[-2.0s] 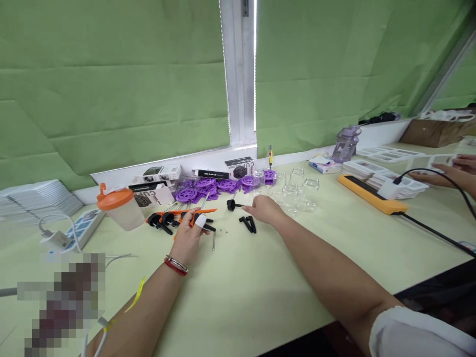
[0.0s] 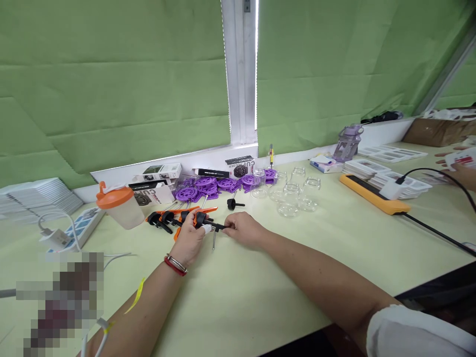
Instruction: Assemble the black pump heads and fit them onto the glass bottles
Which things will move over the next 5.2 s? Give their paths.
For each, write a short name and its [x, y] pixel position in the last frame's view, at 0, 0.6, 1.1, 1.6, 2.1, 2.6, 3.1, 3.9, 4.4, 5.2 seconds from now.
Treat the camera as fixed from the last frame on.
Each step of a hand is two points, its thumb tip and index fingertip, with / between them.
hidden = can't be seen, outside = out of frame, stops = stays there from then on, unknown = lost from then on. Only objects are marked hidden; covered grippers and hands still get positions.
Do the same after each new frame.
black pump head with metal rod and orange lever: [199, 218] [200, 218] [201, 219] [201, 219] [202, 218] [199, 214] [204, 209] [208, 217] [209, 218] [214, 235]
black L-shaped nozzle: [221, 227] [220, 227] [221, 228] [221, 227] [221, 226] [218, 227] [224, 235] [222, 242] [220, 239] [216, 241]
left hand: [212, 225]/[204, 209] [210, 226]/[204, 211] [212, 226]/[206, 212] [211, 227]/[205, 213] [209, 225]/[204, 208] [216, 232]/[200, 206] [228, 241]/[198, 197] [229, 247]/[211, 204] [228, 244]/[212, 207] [209, 228]/[217, 218]
right hand: [225, 231]/[227, 233] [224, 230]/[226, 233] [225, 231]/[220, 231] [225, 230]/[219, 229] [225, 231]/[218, 230] [217, 232]/[215, 229] [217, 228]/[216, 230] [213, 231]/[215, 238] [214, 232]/[215, 237] [228, 232]/[225, 235]

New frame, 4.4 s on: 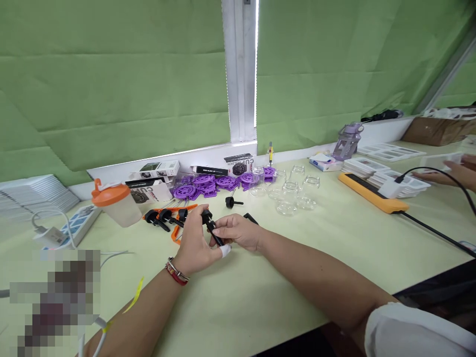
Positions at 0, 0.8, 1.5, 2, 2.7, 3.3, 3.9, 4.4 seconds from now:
black pump head with metal rod and orange lever: [206, 216] [211, 234] [214, 250] stops
left hand: [225, 242]/[209, 205] [206, 226]/[215, 216] [212, 233]/[225, 232] [214, 235]/[223, 236] [214, 235]/[221, 240] [215, 237]/[224, 237] [213, 236]/[220, 241] [211, 234]/[219, 242]
right hand: [212, 231]/[212, 235] [226, 230]/[223, 233] [219, 232]/[215, 230] [216, 246]/[215, 240] [215, 252]/[217, 243] [215, 252]/[217, 243] [216, 257]/[213, 242] [214, 255]/[220, 240]

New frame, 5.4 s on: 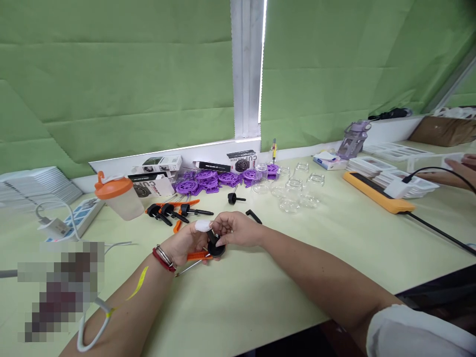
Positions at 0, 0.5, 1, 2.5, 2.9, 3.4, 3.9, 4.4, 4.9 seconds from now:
black pump head with metal rod and orange lever: [216, 246] [216, 247] [216, 247] [214, 232] [194, 207] [197, 207] [202, 202] [196, 204] [196, 203]
black L-shaped nozzle: [210, 235] [210, 236] [210, 235] [204, 213] [187, 192] [223, 220] [216, 205] [209, 207] [214, 208]
left hand: [214, 224]/[222, 240] [212, 224]/[222, 240] [211, 224]/[222, 241] [210, 210]/[223, 218] [192, 202]/[194, 202] [204, 214]/[193, 207] unknown
right hand: [217, 248]/[217, 233] [216, 247]/[218, 236] [216, 247]/[217, 235] [214, 224]/[219, 216] [221, 204]/[223, 218] [219, 206]/[220, 223] [223, 208]/[217, 209] [220, 211]/[214, 212] [222, 206]/[217, 208]

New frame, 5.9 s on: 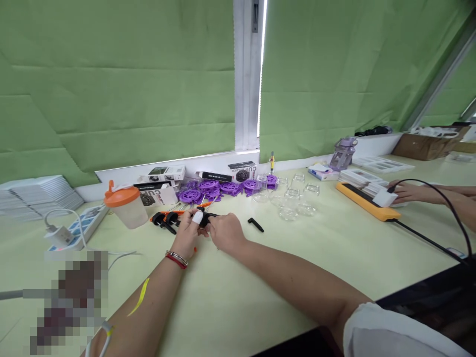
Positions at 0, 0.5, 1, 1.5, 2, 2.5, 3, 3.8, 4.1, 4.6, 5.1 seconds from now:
black pump head with metal rod: [203, 219] [171, 215] [168, 216] [195, 216] [213, 220] [205, 217] [208, 219] [221, 226] [221, 225] [204, 217] [206, 218]
orange plastic lever: [194, 249] [194, 249] [193, 243] [241, 199] [243, 199] [241, 202] [243, 202] [232, 223] [232, 222] [212, 209] [212, 211]
left hand: [202, 213]/[200, 212] [181, 208]/[177, 209] [177, 209]/[172, 207] [205, 217]/[199, 210] [219, 226]/[214, 216] [213, 220]/[206, 213] [214, 222]/[210, 215] [229, 236]/[224, 216] [227, 233]/[226, 219] [211, 215]/[206, 208] [213, 217]/[209, 209]
right hand: [210, 225]/[212, 227] [194, 246]/[200, 243] [208, 241]/[209, 244] [246, 213]/[251, 217] [249, 211]/[252, 217] [249, 218]/[251, 223] [250, 216]/[252, 222] [244, 229]/[244, 234] [241, 227]/[243, 236] [228, 250]/[216, 249] [216, 254]/[214, 260]

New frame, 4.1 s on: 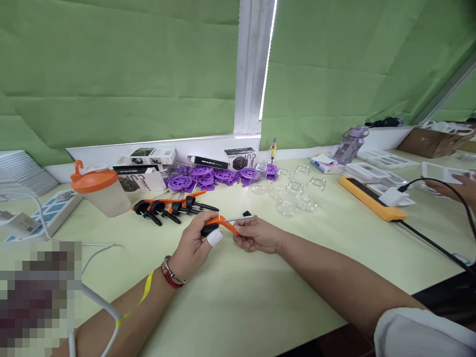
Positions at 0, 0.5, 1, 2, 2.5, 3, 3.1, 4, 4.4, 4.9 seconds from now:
black pump head with metal rod: [209, 227] [190, 214] [192, 214] [212, 227] [206, 217] [193, 211] [193, 211] [195, 211] [196, 208] [198, 208]
black L-shaped nozzle: [247, 213] [247, 213] [247, 213] [247, 213] [247, 213] [247, 213] [247, 213] [218, 228] [216, 227] [218, 224]
orange plastic lever: [223, 221] [200, 204] [201, 205] [211, 222] [204, 212] hidden hidden hidden hidden hidden
left hand: [217, 232]/[217, 215] [200, 210]/[195, 200] [203, 211]/[198, 201] [225, 232]/[223, 211] [216, 223]/[209, 200] [205, 211]/[195, 199] [205, 212]/[195, 199] [205, 210]/[202, 205] [200, 209]/[199, 199] [193, 207]/[199, 200]
right hand: [234, 225]/[236, 234] [218, 248]/[204, 246] [203, 255]/[201, 260] [217, 215]/[210, 216] [219, 214]/[207, 211] [249, 207]/[249, 208] [249, 208]/[249, 208] [216, 232]/[220, 232] [214, 230]/[218, 232] [216, 227]/[219, 228]

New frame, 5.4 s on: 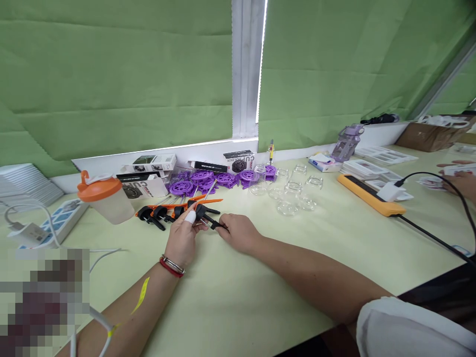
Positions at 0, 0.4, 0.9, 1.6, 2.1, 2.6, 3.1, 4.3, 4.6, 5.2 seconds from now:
black pump head with metal rod: [200, 211] [201, 211] [201, 211] [198, 213] [200, 209] [205, 209] [205, 211] [212, 241] stops
black L-shaped nozzle: [219, 225] [220, 225] [221, 224] [216, 237] [216, 236] [219, 239] [220, 236] [208, 231] stops
left hand: [196, 211]/[199, 202] [209, 219]/[198, 201] [208, 221]/[199, 201] [202, 218]/[201, 201] [222, 236]/[202, 198] [227, 249]/[203, 196] [226, 244]/[206, 201] [212, 220]/[218, 220] [210, 219]/[218, 221] [213, 221]/[220, 227]
right hand: [218, 228]/[222, 229] [218, 228]/[222, 228] [219, 227]/[222, 229] [210, 234]/[214, 237] [211, 231]/[216, 237] [213, 230]/[215, 236] [214, 228]/[215, 235] [221, 228]/[219, 229] [222, 222]/[220, 221] [213, 237]/[214, 230]

